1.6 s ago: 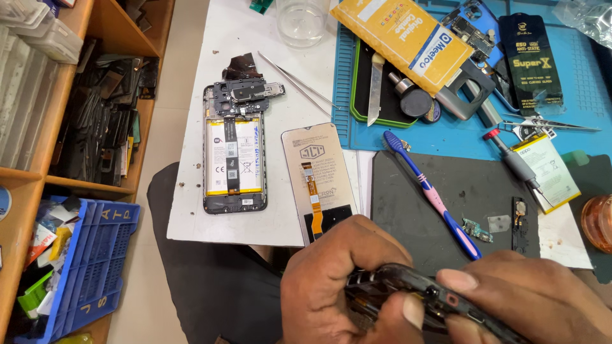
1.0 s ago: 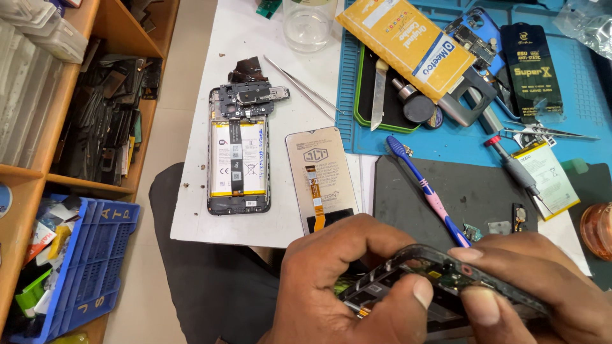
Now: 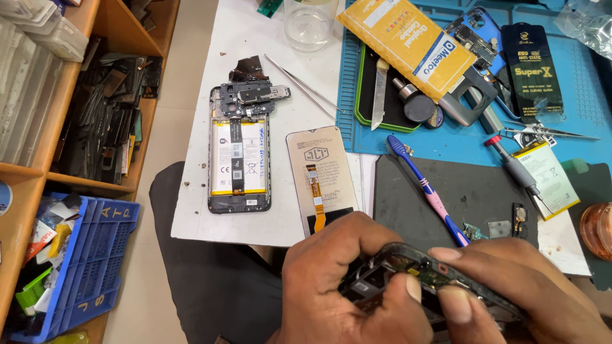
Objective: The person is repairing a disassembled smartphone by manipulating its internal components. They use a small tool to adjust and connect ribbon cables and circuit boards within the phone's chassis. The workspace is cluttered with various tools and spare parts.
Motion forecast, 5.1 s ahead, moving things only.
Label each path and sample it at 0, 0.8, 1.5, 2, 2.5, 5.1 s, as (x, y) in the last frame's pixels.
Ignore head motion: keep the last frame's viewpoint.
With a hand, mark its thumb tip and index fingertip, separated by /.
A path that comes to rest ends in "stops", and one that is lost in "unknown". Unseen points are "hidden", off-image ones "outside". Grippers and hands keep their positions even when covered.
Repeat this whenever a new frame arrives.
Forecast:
black smartphone chassis with green circuit board: (427, 289) (433, 286) (456, 288) (459, 280) (460, 277) outside
left hand: (404, 274)/(390, 270) (411, 285)/(407, 257) (441, 297)/(428, 254) (454, 290)/(433, 244) (439, 271)/(436, 241) unknown
right hand: (449, 282)/(452, 248) (466, 276)/(466, 242) (492, 262)/(472, 238) (495, 248)/(465, 225) (483, 241)/(460, 223) outside

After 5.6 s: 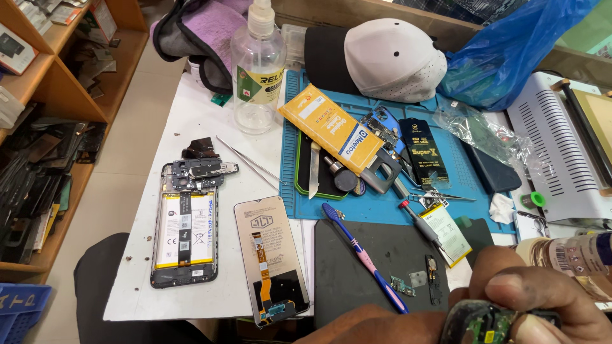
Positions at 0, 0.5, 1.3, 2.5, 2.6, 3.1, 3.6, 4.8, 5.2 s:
black smartphone chassis with green circuit board: (488, 327) (482, 326) (437, 310) (407, 306) (407, 306) (404, 305) (400, 312) (393, 312) (395, 313)
right hand: (524, 324)/(500, 284) (515, 323)/(494, 282) (479, 316)/(468, 289) (461, 328)/(448, 296) (460, 329)/(447, 296) (458, 334)/(443, 297) (452, 334)/(434, 297) (427, 306)/(425, 342) (421, 304)/(421, 340)

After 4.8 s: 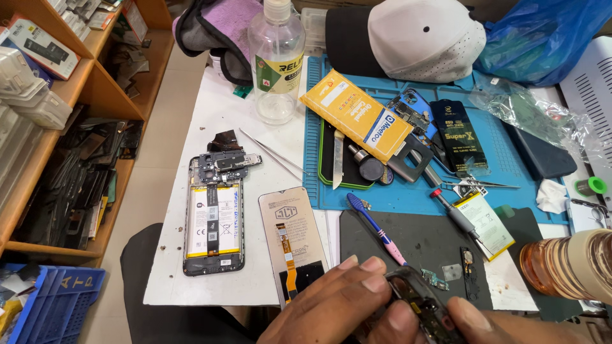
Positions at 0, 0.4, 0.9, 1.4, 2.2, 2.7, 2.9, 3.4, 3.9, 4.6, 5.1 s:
black smartphone chassis with green circuit board: (421, 308) (421, 309) (416, 305) (413, 303) (415, 316) (404, 320) (398, 322) (395, 325) (404, 322) stops
left hand: (400, 300)/(376, 284) (405, 299)/(377, 285) (410, 299)/(378, 286) (414, 323)/(411, 306) (407, 307)/(371, 268) (407, 323)/(407, 293) (404, 331)/(401, 304) (407, 334)/(401, 309) (392, 329)/(398, 302) (392, 328)/(396, 311) (386, 333)/(398, 303)
right hand: (460, 302)/(458, 338) (452, 299)/(453, 337) outside/(429, 296) (449, 329)/(445, 278) (462, 339)/(471, 296) outside/(461, 306) (463, 320)/(454, 330) (456, 322)/(447, 313) (446, 338)/(447, 287) outside/(454, 301) (446, 333)/(449, 286)

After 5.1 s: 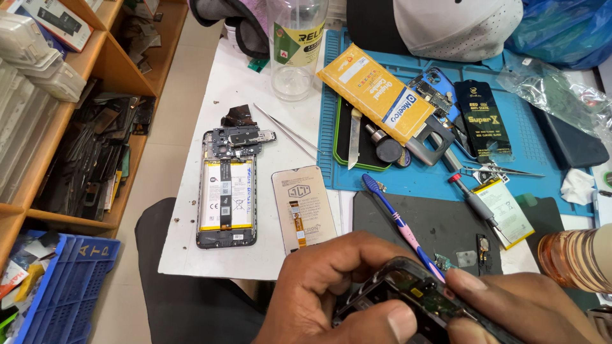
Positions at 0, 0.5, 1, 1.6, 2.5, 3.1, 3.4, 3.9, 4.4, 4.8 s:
black smartphone chassis with green circuit board: (413, 304) (418, 308) (436, 303) (421, 307) (413, 312) (414, 308) (415, 306) (421, 311) (411, 313) (400, 316)
left hand: (399, 311)/(413, 283) (403, 321)/(417, 281) (420, 305)/(415, 293) (413, 304)/(388, 294) (397, 297)/(380, 228) (391, 295)/(401, 271) (398, 294)/(402, 271) (399, 298)/(404, 277) (390, 301)/(409, 282) (384, 306)/(403, 292)
right hand: (458, 317)/(464, 271) (467, 317)/(470, 271) (471, 295)/(469, 260) (451, 307)/(448, 266) (442, 312)/(447, 265) (437, 299)/(436, 264) (435, 301)/(437, 266) (443, 307)/(449, 267) (435, 332)/(435, 273) (449, 342)/(441, 286)

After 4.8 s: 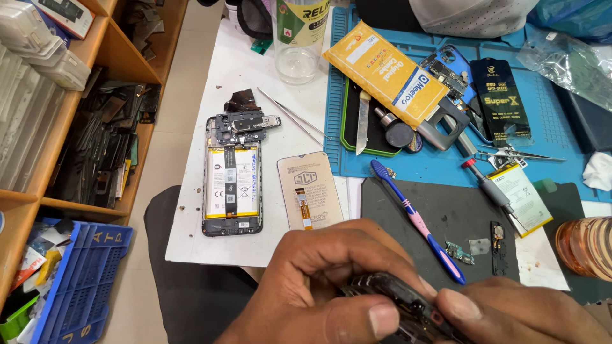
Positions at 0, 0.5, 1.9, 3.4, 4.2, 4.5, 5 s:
black smartphone chassis with green circuit board: (406, 312) (409, 312) (448, 306) (427, 310) (425, 308) stops
left hand: (387, 307)/(409, 289) (392, 301)/(415, 278) (414, 291)/(445, 259) (413, 300)/(406, 267) (401, 304)/(408, 280) (397, 310)/(411, 285) (391, 306)/(396, 289)
right hand: (459, 336)/(452, 279) (464, 324)/(455, 280) (491, 296)/(491, 257) (458, 316)/(470, 272) (458, 307)/(464, 266) (457, 310)/(466, 267) (453, 312)/(458, 268)

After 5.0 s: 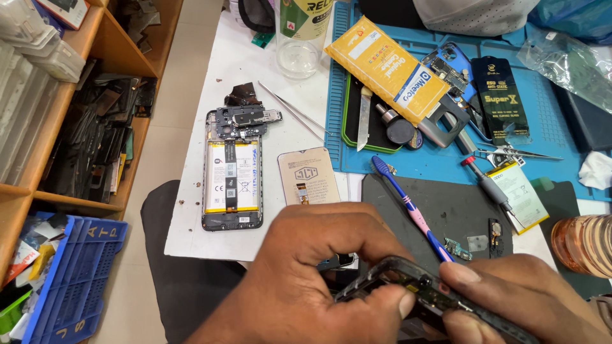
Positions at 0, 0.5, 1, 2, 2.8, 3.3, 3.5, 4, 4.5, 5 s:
black smartphone chassis with green circuit board: (426, 304) (432, 301) (418, 292) (430, 278) (427, 277) (422, 280) (421, 281) (421, 283) (429, 276) (428, 277)
left hand: (398, 297)/(402, 281) (409, 294)/(421, 271) (427, 303)/(388, 232) (415, 297)/(387, 267) (420, 293)/(386, 261) (422, 289)/(389, 265) (424, 290)/(394, 266) (426, 292)/(396, 269) (407, 283)/(422, 258) (440, 286)/(432, 265)
right hand: (454, 306)/(459, 263) (460, 293)/(465, 254) (461, 316)/(480, 278) (470, 286)/(475, 252) (460, 282)/(474, 242) (452, 284)/(472, 253) (451, 284)/(470, 255) (449, 286)/(467, 256) (464, 286)/(483, 251) (461, 287)/(480, 252)

